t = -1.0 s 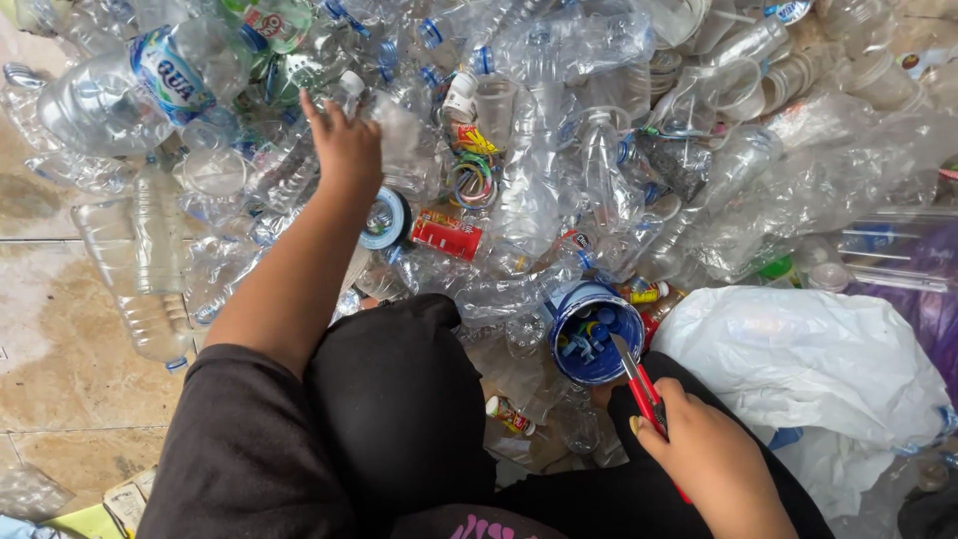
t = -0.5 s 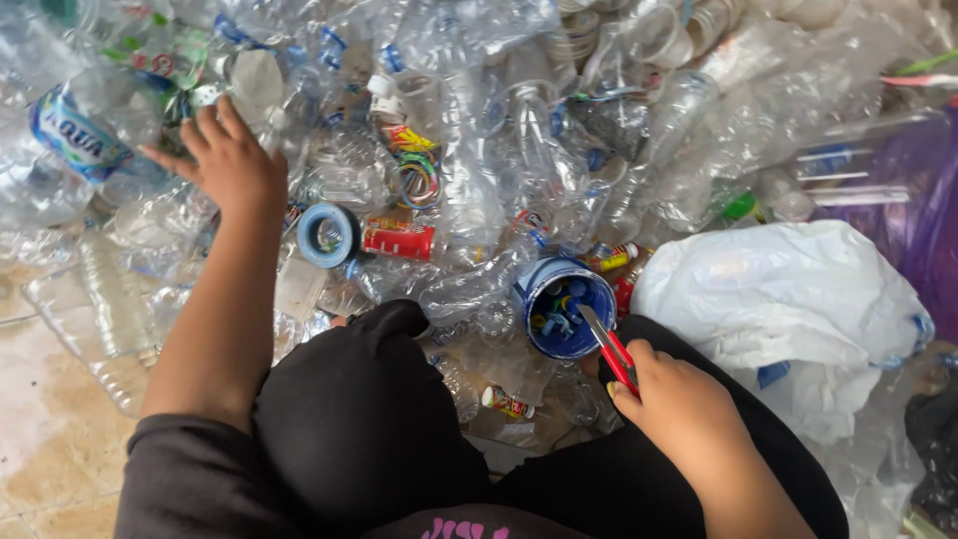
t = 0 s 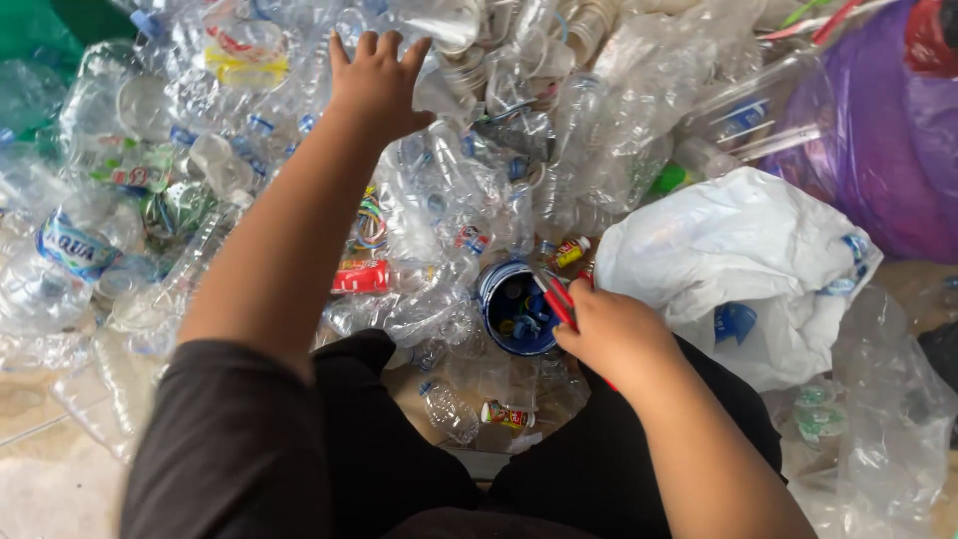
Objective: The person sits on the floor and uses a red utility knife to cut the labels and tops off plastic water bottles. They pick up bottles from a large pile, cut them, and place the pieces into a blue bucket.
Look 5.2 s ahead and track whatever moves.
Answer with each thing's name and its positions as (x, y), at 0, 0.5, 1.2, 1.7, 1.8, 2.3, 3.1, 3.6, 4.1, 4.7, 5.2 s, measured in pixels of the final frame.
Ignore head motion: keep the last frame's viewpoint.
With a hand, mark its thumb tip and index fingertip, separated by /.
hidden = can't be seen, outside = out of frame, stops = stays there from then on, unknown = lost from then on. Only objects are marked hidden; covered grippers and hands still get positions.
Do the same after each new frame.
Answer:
red utility knife: (563, 307) (544, 318) (554, 322) (571, 319) (574, 323) (563, 324) (620, 245) (686, 294) (734, 315) (770, 287) (898, 335)
clear bottle with red and white label: hidden hidden hidden outside outside outside (302, 47) (634, 434) (580, 353) (553, 290) (658, 315)
blue bottle cap: hidden hidden hidden outside outside outside (101, 70) (389, 528) (383, 463) (376, 271) (412, 268)
left hand: (422, 118)/(417, 35) (293, 282)/(317, 254) (473, 124)/(453, 76) outside outside outside (129, 82)/(93, 16) (339, 422)/(353, 407) (370, 386)/(381, 335) (340, 234)/(351, 225) (409, 227)/(407, 240)
right hand: (564, 331)/(587, 313) (563, 353)/(581, 330) (573, 362)/(589, 338) (589, 356)/(600, 326) (591, 357)/(605, 329) (581, 356)/(591, 325) (615, 271)/(601, 252) (806, 250)/(672, 237) (793, 291)/(725, 253) (705, 336)/(754, 227) (803, 393)/(885, 270)

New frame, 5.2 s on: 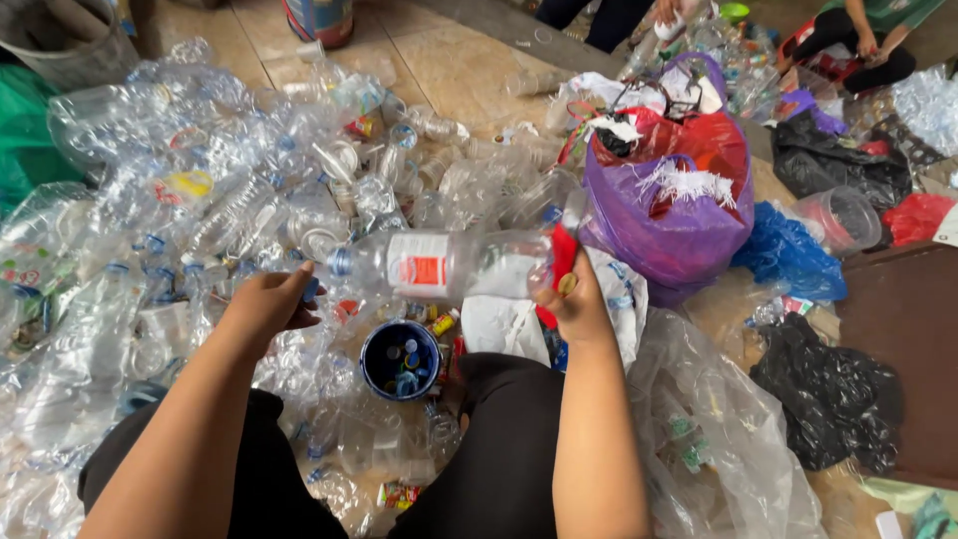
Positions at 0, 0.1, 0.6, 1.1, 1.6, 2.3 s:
red utility knife: (564, 255) (576, 255) (533, 261) (476, 283) (423, 272) (383, 279)
clear bottle with red and white label: (445, 265) (455, 262) (416, 263) (327, 240) (320, 236) (284, 256)
left hand: (310, 269)/(311, 293) (339, 298)/(335, 309) (379, 310)/(369, 263) (296, 264)/(269, 226) (315, 261)/(254, 208) (252, 249)/(244, 214)
right hand: (532, 293)/(554, 232) (551, 291)/(565, 234) (534, 279)/(520, 233) (485, 253)/(465, 258) (411, 293)/(432, 263) (397, 315)/(386, 263)

